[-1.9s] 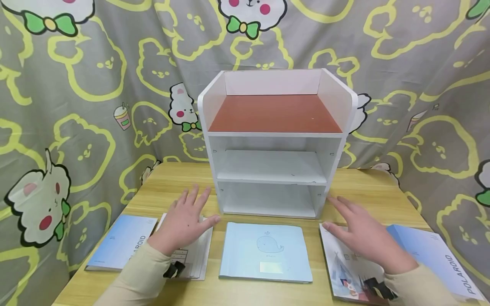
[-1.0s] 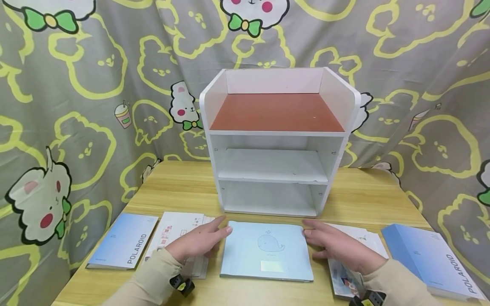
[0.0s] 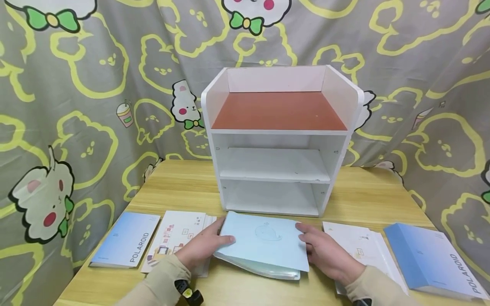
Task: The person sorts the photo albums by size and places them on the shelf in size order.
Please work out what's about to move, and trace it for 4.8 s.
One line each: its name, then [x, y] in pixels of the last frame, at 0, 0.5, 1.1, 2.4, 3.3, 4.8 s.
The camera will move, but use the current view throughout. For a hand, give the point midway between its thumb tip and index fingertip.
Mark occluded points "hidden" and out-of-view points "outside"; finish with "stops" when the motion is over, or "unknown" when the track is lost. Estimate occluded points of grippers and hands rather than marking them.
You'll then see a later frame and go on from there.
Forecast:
large pale blue whale album: [264, 243] [268, 228] [273, 202] [278, 130] [278, 118] [277, 110]
left hand: [231, 226] [232, 220] [230, 204] [241, 145] [243, 151] [233, 164]
right hand: [300, 233] [299, 225] [309, 204] [303, 147] [311, 150] [300, 153]

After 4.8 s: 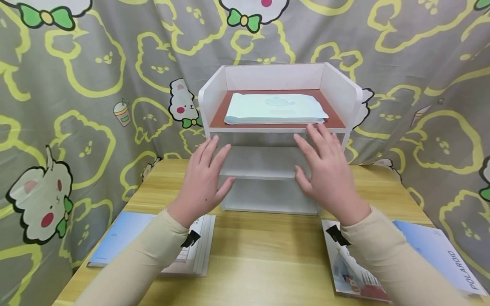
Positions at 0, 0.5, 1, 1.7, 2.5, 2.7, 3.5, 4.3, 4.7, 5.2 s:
white album with living room illustration: [186, 247] [186, 247] [186, 247] [183, 241] [190, 240] [200, 241] [251, 241] [263, 240] [263, 238] [264, 220]
left hand: [231, 163] [205, 201] [176, 218] [165, 236] [179, 238] [190, 236] [240, 231] [247, 243] [248, 238] [244, 228]
right hand: [298, 151] [251, 203] [219, 233] [212, 238] [216, 244] [228, 242] [282, 236] [296, 238] [289, 239] [285, 231]

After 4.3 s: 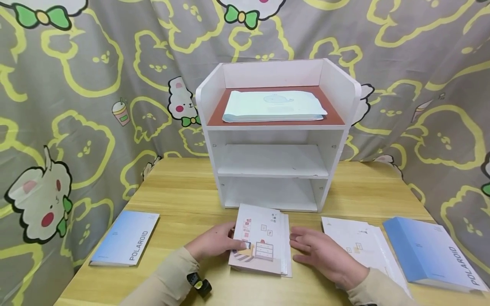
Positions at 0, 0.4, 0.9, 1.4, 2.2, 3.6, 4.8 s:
white album with living room illustration: [260, 239] [260, 236] [261, 219] [254, 204] [244, 162] [244, 158] [245, 153]
left hand: [247, 241] [247, 237] [243, 226] [235, 211] [222, 174] [234, 195] [238, 188]
right hand: [296, 236] [288, 237] [284, 229] [273, 222] [263, 183] [267, 197] [270, 196]

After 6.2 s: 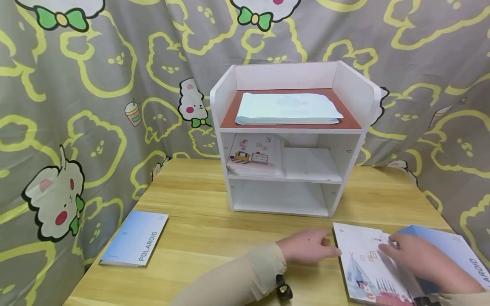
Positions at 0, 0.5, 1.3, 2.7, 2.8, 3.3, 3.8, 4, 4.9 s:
white album with tent illustration: [373, 263] [373, 263] [316, 254] [286, 248] [285, 247] [290, 234] [301, 205] [306, 189] [309, 166]
left hand: [340, 244] [350, 257] [290, 242] [267, 249] [267, 247] [273, 241] [282, 213] [285, 201] [283, 175]
right hand: [386, 247] [382, 254] [330, 246] [322, 239] [319, 241] [312, 241] [321, 224] [324, 211] [329, 185]

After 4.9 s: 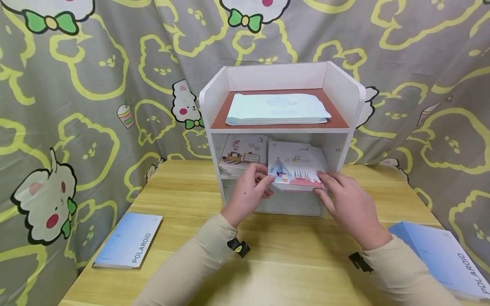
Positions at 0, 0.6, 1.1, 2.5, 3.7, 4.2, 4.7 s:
small blue Polaroid album: [129, 241] [129, 241] [129, 241] [129, 241] [132, 239] [154, 242] [185, 244]
left hand: [274, 174] [280, 205] [280, 196] [243, 214] [132, 226] [152, 232] [182, 232]
right hand: [319, 184] [325, 203] [322, 198] [293, 215] [196, 244] [181, 248] [203, 248]

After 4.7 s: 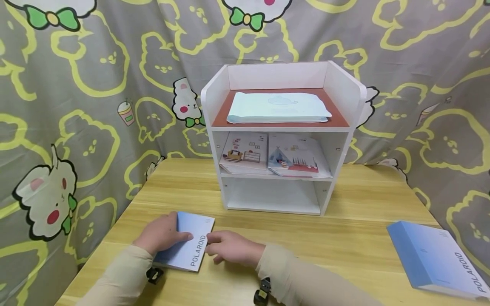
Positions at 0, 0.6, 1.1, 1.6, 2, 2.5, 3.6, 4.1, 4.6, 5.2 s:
small blue Polaroid album: [185, 241] [223, 244] [263, 243] [274, 242] [269, 239] [257, 223] [250, 200] [250, 199] [250, 194] [251, 191]
left hand: [182, 230] [219, 231] [252, 233] [254, 240] [256, 235] [242, 222] [234, 214] [245, 236] [247, 227] [250, 224]
right hand: [203, 246] [246, 244] [286, 239] [300, 239] [290, 239] [277, 228] [264, 209] [256, 234] [254, 227] [262, 222]

